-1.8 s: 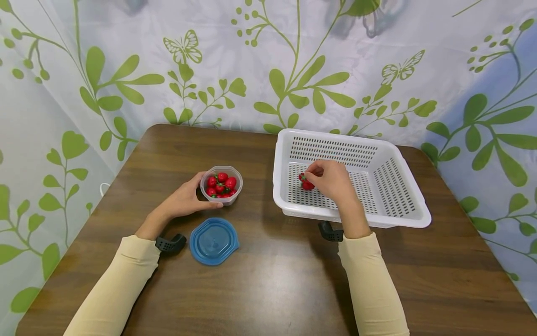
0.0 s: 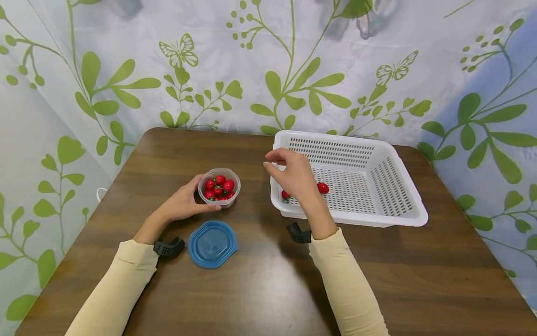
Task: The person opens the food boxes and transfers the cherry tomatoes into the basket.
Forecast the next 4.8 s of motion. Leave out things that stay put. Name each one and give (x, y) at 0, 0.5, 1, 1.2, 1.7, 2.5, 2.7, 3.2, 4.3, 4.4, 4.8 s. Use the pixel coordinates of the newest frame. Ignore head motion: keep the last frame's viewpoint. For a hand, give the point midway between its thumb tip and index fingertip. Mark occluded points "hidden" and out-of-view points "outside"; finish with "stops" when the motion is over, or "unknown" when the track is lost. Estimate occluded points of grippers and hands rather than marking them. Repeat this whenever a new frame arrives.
red cherry tomato: (217, 190) (217, 190) (217, 190) (217, 190) (217, 190) (217, 190) hidden hidden (218, 178) (219, 176) (226, 171)
right hand: (270, 161) (250, 166) (234, 170) (229, 173) (223, 180) (221, 187) (220, 188) (219, 189) (222, 173) (224, 171) (232, 167)

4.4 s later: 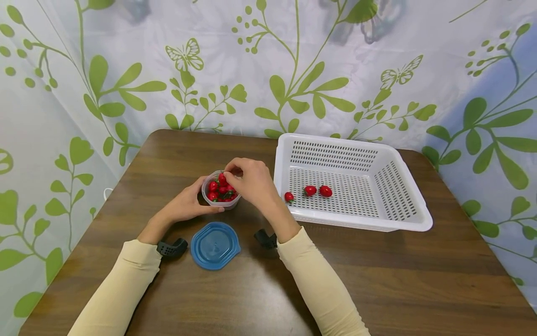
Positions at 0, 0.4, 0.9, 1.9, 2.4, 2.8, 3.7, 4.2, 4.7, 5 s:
red cherry tomato: (223, 178) (230, 173) (241, 171) (269, 168) (285, 167) (298, 165) (314, 165) (303, 170) stops
right hand: (228, 173) (236, 169) (247, 167) (278, 164) (294, 163) (308, 161) (324, 161) (324, 161) (318, 161) (310, 159)

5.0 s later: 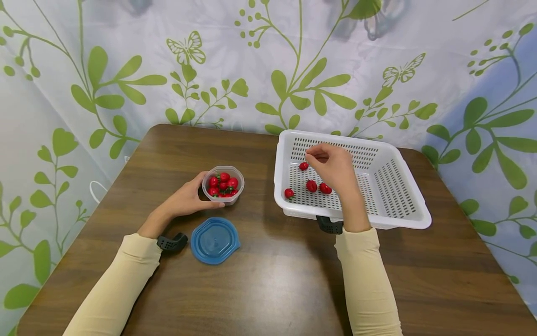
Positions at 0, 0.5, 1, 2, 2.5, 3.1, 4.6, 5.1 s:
right hand: (311, 156) (293, 155) (282, 158) (257, 162) (247, 166) (238, 169) (219, 186) (218, 189)

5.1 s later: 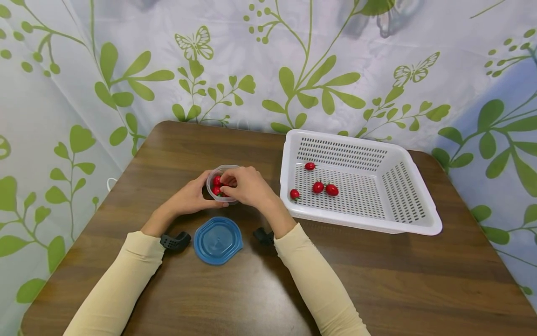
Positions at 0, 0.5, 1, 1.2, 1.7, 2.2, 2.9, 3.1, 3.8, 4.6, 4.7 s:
large cherry tomato with green stem: hidden hidden hidden hidden (226, 186) (230, 178) (253, 171) (259, 168) (285, 165) (325, 175) (328, 177)
right hand: (223, 188) (223, 193) (223, 192) (224, 189) (227, 182) (240, 172) (262, 163) (269, 162) (297, 158) (337, 170) (340, 171)

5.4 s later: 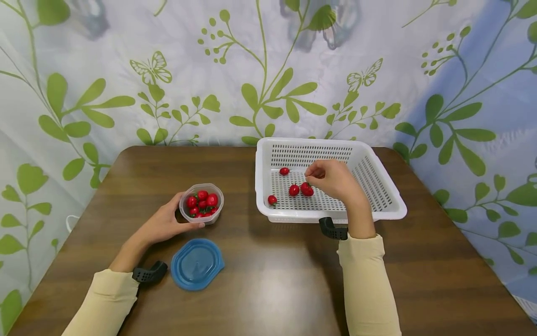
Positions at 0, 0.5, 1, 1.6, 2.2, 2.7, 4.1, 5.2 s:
right hand: (312, 179) (309, 176) (309, 170) (300, 163) (269, 162) (253, 165) (207, 187) (193, 199)

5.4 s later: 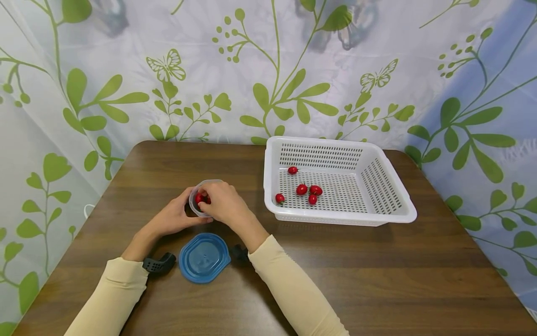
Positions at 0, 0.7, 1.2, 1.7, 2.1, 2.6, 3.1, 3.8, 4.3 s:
red cherry tomato: (199, 198) (199, 199) (198, 200) (202, 196) (203, 189) (210, 182) (229, 174) (268, 162) (295, 157)
right hand: (202, 202) (201, 201) (201, 203) (202, 198) (204, 191) (211, 184) (231, 176) (270, 164) (297, 157)

